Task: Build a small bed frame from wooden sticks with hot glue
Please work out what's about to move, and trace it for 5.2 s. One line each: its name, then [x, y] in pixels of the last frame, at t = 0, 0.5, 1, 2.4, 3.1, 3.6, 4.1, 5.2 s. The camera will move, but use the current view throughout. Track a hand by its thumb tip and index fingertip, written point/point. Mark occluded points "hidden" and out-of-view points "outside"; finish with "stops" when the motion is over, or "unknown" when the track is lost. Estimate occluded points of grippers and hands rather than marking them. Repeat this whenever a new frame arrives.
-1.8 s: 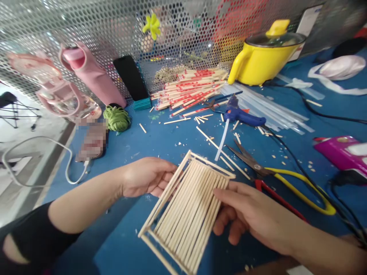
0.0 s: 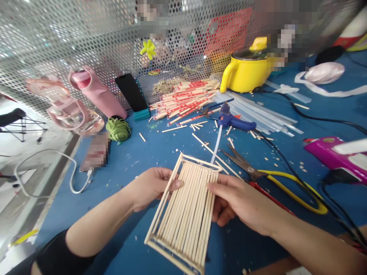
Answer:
wooden stick bed frame: [186, 210] [195, 211] [193, 206] [194, 202] [194, 205] [192, 201] [193, 201] [196, 212]
left hand: [187, 184]/[183, 188] [194, 184]/[192, 184] unknown
right hand: [206, 184]/[199, 189] [204, 185]/[194, 177] [199, 186]/[188, 174] [198, 190]/[191, 169] [198, 187]/[194, 170] [199, 187]/[193, 169] [199, 187]/[194, 167] [188, 187]/[176, 166]

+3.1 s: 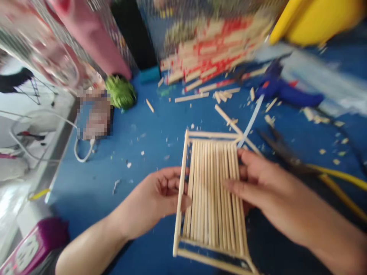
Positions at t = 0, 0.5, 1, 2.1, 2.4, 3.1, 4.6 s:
wooden stick bed frame: [212, 196] [210, 191] [211, 190] [235, 230] [211, 198] [216, 205] [199, 163]
left hand: [198, 199]/[200, 172] [204, 156]/[205, 155] [204, 155]/[204, 152] [211, 167]/[205, 161] [173, 197]/[171, 184] [184, 193]/[188, 183] [182, 177]/[190, 171]
right hand: [221, 177]/[214, 153] [223, 177]/[214, 152] [223, 177]/[215, 150] [229, 193]/[208, 152] [197, 210]/[182, 179] [200, 209]/[194, 182] [200, 188]/[175, 164]

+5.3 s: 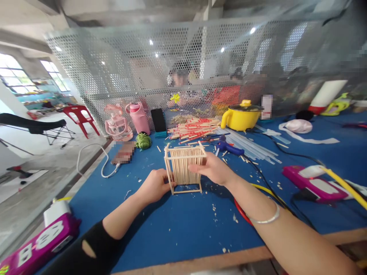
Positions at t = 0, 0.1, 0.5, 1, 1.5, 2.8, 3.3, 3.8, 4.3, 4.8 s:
left hand: [176, 182]/[177, 183] [176, 182]/[177, 183] [175, 183]/[177, 184] [175, 185]/[182, 177] [174, 184]/[182, 179] [177, 157]/[176, 154] [175, 150]/[174, 153] [174, 150]/[175, 152] [172, 151]/[172, 146] [173, 153]/[173, 151]
right hand: [187, 169]/[179, 159] [188, 175]/[179, 166] [186, 177]/[177, 169] [187, 179]/[178, 170] [188, 178]/[179, 171] [188, 179]/[179, 170] [187, 179]/[178, 170] [188, 179]/[178, 171] [188, 180]/[179, 171] [189, 178]/[183, 170]

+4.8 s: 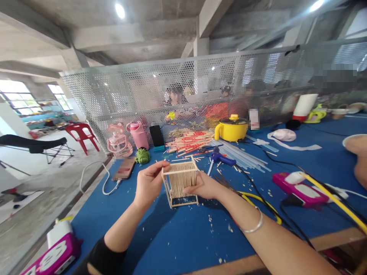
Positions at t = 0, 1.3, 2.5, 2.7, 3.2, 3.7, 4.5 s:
wooden stick bed frame: [181, 183] [180, 182] [183, 177] [185, 169] [185, 163] [187, 161] [183, 175]
left hand: [169, 168]/[169, 166] [169, 167]/[170, 165] [175, 185]/[177, 182] [164, 173]/[167, 174] [167, 172]/[179, 174] [168, 175]/[169, 180] [168, 174]/[171, 171]
right hand: [185, 191]/[179, 184] [191, 184]/[195, 188] [189, 176]/[190, 176] [194, 169]/[192, 169] [193, 165]/[191, 165] [192, 167]/[192, 163] [191, 173]/[188, 169]

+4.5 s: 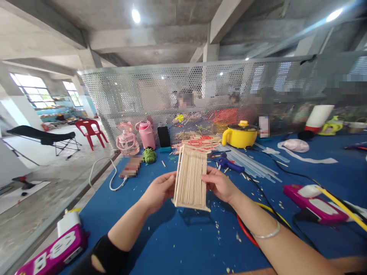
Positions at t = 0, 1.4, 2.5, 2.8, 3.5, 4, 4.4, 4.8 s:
wooden stick bed frame: [192, 177] [186, 183] [186, 171] [188, 172] [191, 173] [193, 172] [192, 179] [189, 185]
left hand: [177, 175]/[179, 173] [170, 174]/[175, 164] [186, 169]/[188, 182] unknown
right hand: [200, 176]/[196, 172] [193, 183]/[189, 180] [200, 176]/[192, 171] [197, 177]/[191, 174] [198, 173]/[195, 171] [200, 172]/[197, 170] [198, 176]/[194, 174] [193, 183]/[189, 180]

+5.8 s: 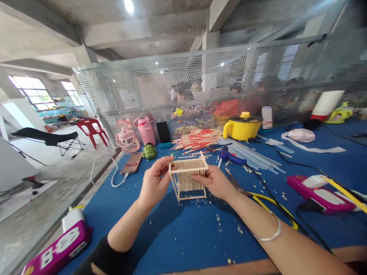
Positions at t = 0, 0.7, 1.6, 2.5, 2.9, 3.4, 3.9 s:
left hand: [174, 169]/[174, 159] [177, 164]/[180, 162] [176, 164]/[179, 162] [165, 152]/[172, 164] [175, 154]/[172, 167] [152, 161]/[153, 158] [185, 142]/[187, 142]

